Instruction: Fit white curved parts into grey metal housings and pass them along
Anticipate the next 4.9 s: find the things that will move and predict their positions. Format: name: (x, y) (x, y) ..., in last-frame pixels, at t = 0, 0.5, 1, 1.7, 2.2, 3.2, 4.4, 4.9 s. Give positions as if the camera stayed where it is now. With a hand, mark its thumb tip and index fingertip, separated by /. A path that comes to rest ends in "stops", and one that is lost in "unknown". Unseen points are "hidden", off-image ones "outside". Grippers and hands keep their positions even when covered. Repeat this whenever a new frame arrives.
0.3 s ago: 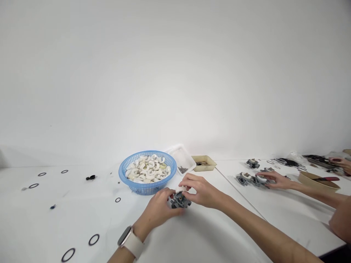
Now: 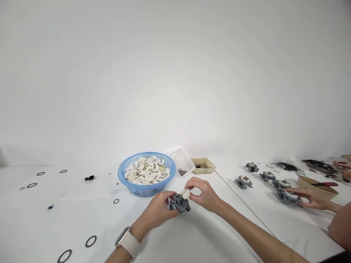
white curved plastic part: (186, 194) (183, 200) (180, 201) (180, 200) (179, 202) (178, 203) (179, 202) (181, 201)
left hand: (178, 210)/(179, 197) (176, 209)/(177, 193) (181, 211)/(178, 188) (185, 210)/(180, 188) (181, 211)/(179, 189) (184, 206)/(180, 200) (184, 206)/(180, 201) (170, 188)/(173, 184)
right hand: (189, 192)/(184, 190) (194, 197)/(182, 196) (192, 167)/(192, 166) (180, 173)/(180, 168) (175, 167)/(176, 164) (185, 195)/(184, 193) (184, 205)/(181, 199) (181, 217)/(173, 196)

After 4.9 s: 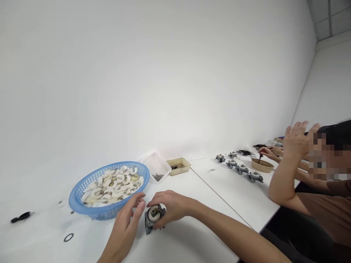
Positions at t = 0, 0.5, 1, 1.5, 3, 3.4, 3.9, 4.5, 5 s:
grey metal housing: (155, 217) (235, 177) (234, 180) stops
white curved plastic part: (154, 213) (235, 172) (237, 177) stops
left hand: (141, 202)/(146, 196) (152, 205)/(152, 201) (152, 206)/(150, 215) (154, 213)/(152, 225) (146, 205)/(148, 212) (144, 205)/(141, 201) (146, 209)/(141, 199) (146, 209)/(141, 199) (146, 209)/(145, 200)
right hand: (156, 231)/(146, 209) (230, 166)/(233, 167) (220, 154)/(220, 153) (175, 200)/(177, 205) (179, 203)/(179, 208) (180, 200)/(178, 202) (180, 200)/(178, 202) (178, 208)/(177, 213) (177, 209)/(176, 214)

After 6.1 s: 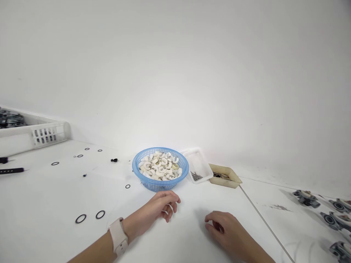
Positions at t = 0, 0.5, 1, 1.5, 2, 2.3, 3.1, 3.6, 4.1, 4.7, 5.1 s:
left hand: (179, 197)/(179, 203) (176, 196)/(176, 200) (174, 192)/(174, 198) (178, 196)/(178, 201) (178, 197)/(178, 202) (178, 194)/(177, 200) (177, 197)/(177, 201) (176, 196)/(178, 194) (176, 196)/(178, 190) (177, 198)/(179, 197) (178, 198)/(179, 201)

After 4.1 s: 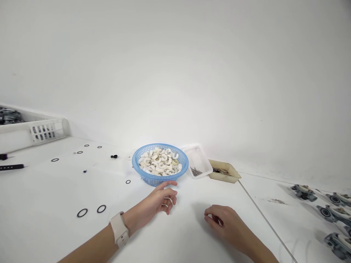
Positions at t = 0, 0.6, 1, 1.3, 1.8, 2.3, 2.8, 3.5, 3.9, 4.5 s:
left hand: (176, 191)/(178, 185) (177, 193)/(179, 192) (178, 193)/(179, 196) (177, 191)/(178, 185) (176, 191)/(176, 185) (177, 191)/(175, 188) (179, 194)/(178, 193) (179, 199)/(181, 199) (177, 260)/(179, 245) (109, 174)/(105, 167)

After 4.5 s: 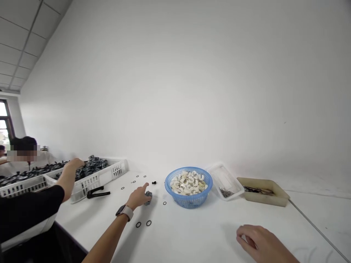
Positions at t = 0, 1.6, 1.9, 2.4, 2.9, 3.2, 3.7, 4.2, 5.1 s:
grey metal housing: (148, 197) (229, 242) (230, 240) (227, 239) (222, 238) (223, 238) (226, 244) (231, 244) (217, 239)
white curved plastic part: hidden hidden (197, 180) (231, 218) (230, 240) (231, 242) (232, 241) (237, 245) (222, 237)
right hand: (240, 236)/(242, 247) outside/(221, 225) (226, 260)/(221, 220) (230, 224)/(227, 211) (240, 257)/(224, 229) (236, 227)/(229, 217) (234, 201)/(235, 201) (221, 193)/(223, 190) (233, 210)/(234, 212)

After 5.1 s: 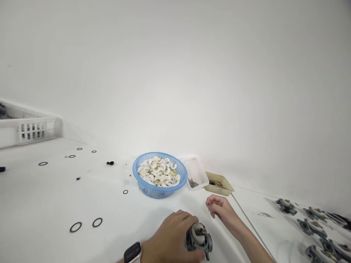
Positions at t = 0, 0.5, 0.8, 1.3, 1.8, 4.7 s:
grey metal housing: (199, 240) (206, 238) (210, 237) (211, 239) (208, 238) (312, 230)
small metal pin: hidden (206, 224) (206, 225) (209, 229) (209, 232) hidden
left hand: (201, 261)/(202, 230) (203, 241)/(201, 228) (204, 238)/(203, 229) (204, 239)/(203, 230) (205, 240)/(199, 230) (202, 235)/(197, 222)
right hand: (209, 205)/(207, 206) (210, 224)/(207, 221) (209, 224)/(205, 221) (212, 229)/(207, 226) (211, 241)/(207, 229) unknown

